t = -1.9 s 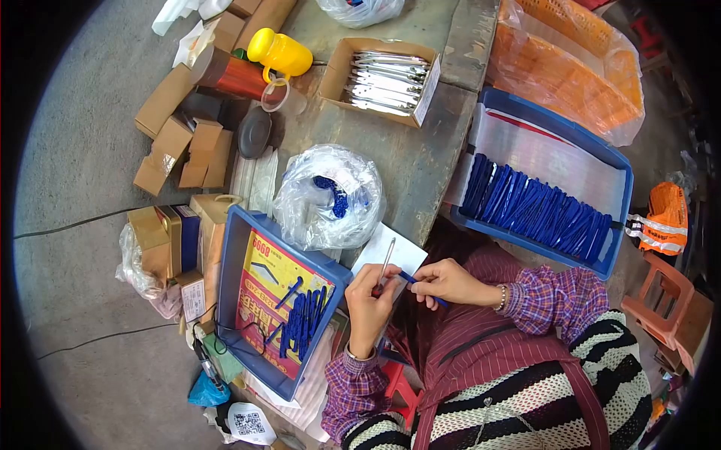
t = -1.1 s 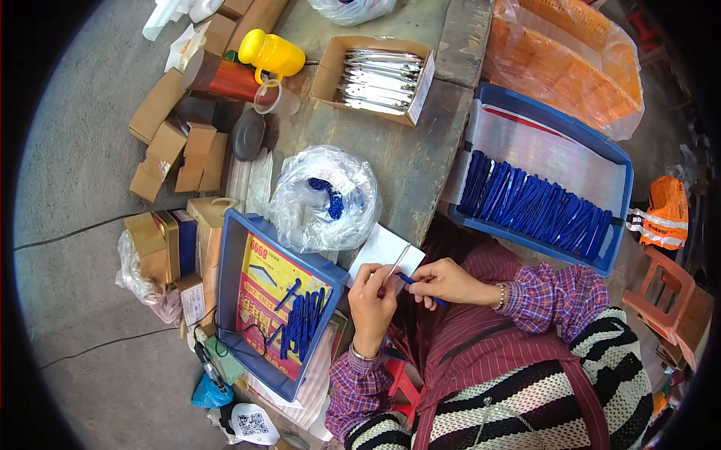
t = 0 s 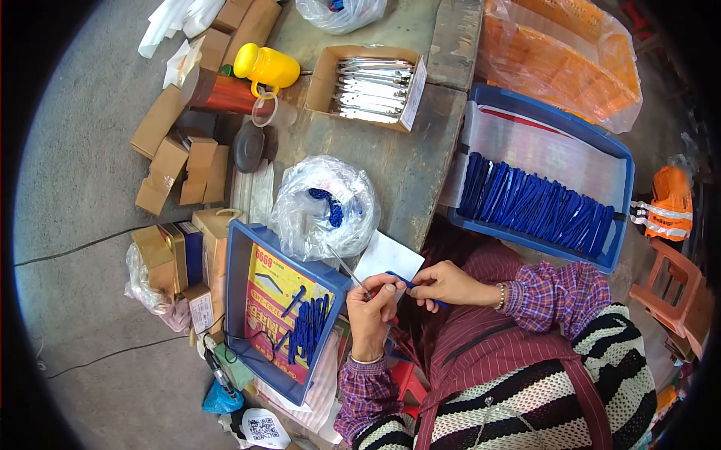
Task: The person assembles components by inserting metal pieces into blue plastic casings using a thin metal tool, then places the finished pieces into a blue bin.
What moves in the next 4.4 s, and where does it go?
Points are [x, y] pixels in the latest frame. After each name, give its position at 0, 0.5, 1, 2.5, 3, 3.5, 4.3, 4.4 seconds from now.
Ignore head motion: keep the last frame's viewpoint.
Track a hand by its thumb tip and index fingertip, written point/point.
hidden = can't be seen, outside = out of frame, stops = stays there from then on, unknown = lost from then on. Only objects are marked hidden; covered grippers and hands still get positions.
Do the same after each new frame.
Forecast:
thin metal tool with red handle: [364, 288] [364, 289] [376, 286] hidden [388, 282] [391, 276] [343, 353] [363, 311]

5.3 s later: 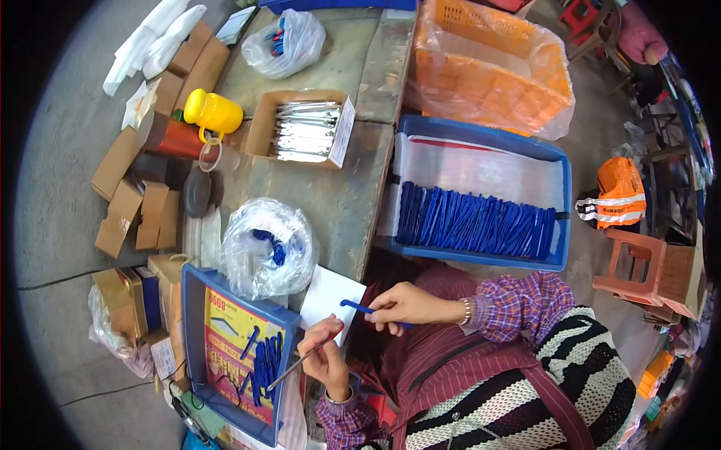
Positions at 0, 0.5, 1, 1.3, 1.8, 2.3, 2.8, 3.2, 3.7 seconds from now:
thin metal tool with red handle: [302, 360] [316, 355] [318, 383] [250, 403] [240, 354] [254, 354] outside [252, 449] hidden
blue plastic casing: [373, 313] [439, 202] hidden hidden hidden hidden hidden hidden hidden
left hand: [329, 338]/[324, 334] [343, 338]/[337, 334] [329, 366]/[329, 363] [261, 392]/[259, 388] [256, 364]/[236, 347] [267, 369]/[248, 354] outside/[249, 448] [265, 447]/[253, 447] [269, 442]/[253, 442]
right hand: [373, 315]/[369, 319] [433, 207]/[433, 212] [428, 226]/[424, 228] [324, 445]/[316, 447] outside outside [353, 378]/[349, 380] [337, 398]/[334, 397] [327, 415]/[326, 413]

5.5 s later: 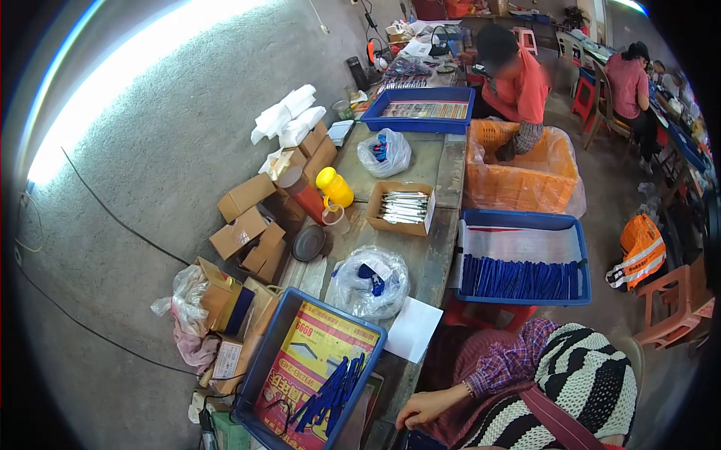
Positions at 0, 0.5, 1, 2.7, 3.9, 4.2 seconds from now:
thin metal tool with red handle: hidden hidden hidden outside outside [276, 404]

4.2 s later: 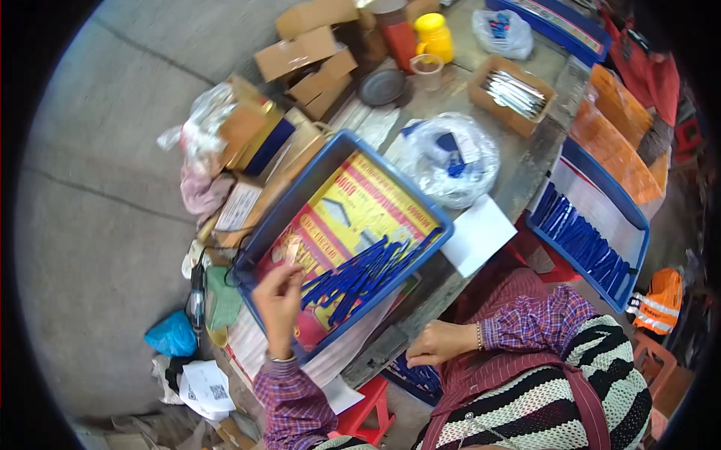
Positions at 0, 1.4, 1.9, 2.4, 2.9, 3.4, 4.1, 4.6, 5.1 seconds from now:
thin metal tool with red handle: [286, 281] hidden hidden hidden [483, 226] [466, 160] [495, 174] [497, 179] [477, 160]

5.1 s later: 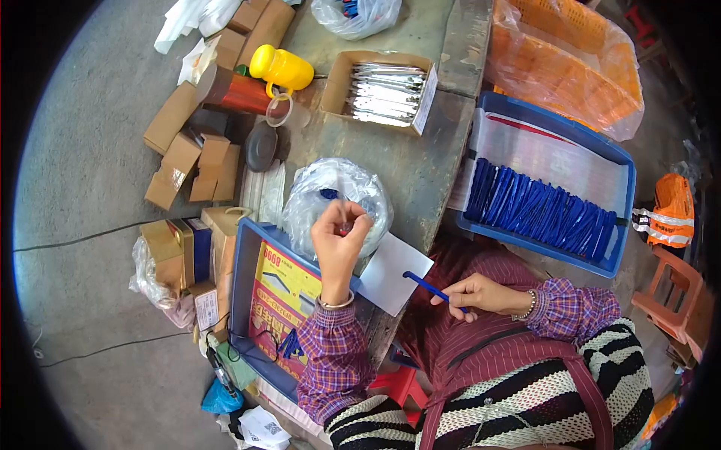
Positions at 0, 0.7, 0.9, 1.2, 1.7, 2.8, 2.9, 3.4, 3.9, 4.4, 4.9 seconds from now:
thin metal tool with red handle: [344, 219] [366, 299] [370, 298] stops
blue plastic casing: [436, 292] [431, 295] [433, 295] [433, 294] hidden hidden [425, 296] [424, 295] stops
left hand: [361, 218]/[361, 218] [384, 295]/[384, 284] [386, 294]/[386, 285] [388, 294]/[388, 285] [387, 294]/[390, 288] [391, 296]/[392, 289] [390, 296]/[391, 288] [391, 297]/[393, 289] [402, 301]/[396, 293] [400, 297]/[398, 287] [399, 293]/[397, 287]

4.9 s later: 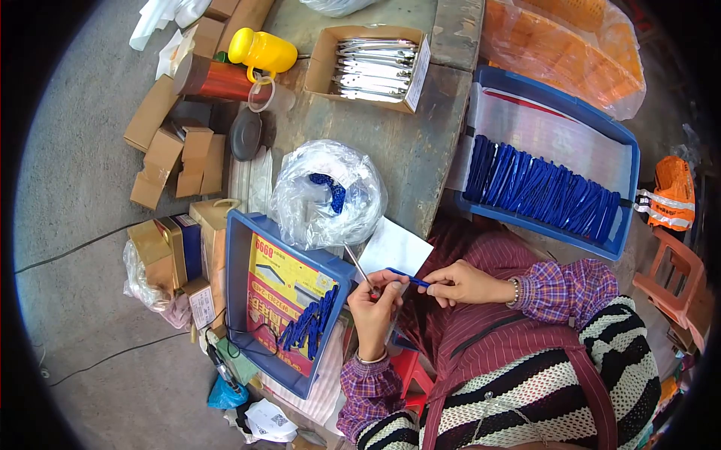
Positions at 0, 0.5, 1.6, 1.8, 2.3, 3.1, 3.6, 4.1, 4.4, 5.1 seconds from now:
thin metal tool with red handle: [368, 285] [386, 272] [395, 265] [360, 290] [356, 305] [338, 314] [349, 302] [358, 299] stops
blue plastic casing: [419, 282] [421, 282] [420, 276] [417, 276] [417, 277] [415, 280] [462, 243] [511, 175] [495, 174] hidden
left hand: [397, 281]/[395, 275] [395, 279]/[393, 272] [400, 277]/[398, 268] [381, 282]/[378, 281] [385, 285]/[383, 284] [371, 296]/[365, 293] [375, 291]/[372, 290] [388, 290]/[384, 287] [391, 290]/[386, 288] [388, 296]/[385, 293]
right hand: [431, 291]/[422, 292] [431, 291]/[422, 292] [423, 284]/[421, 290] [421, 284]/[419, 287] [420, 284]/[417, 288] [421, 287]/[414, 291] [468, 250]/[458, 255] [509, 180]/[506, 185] [496, 179]/[490, 180] [504, 155]/[499, 143]

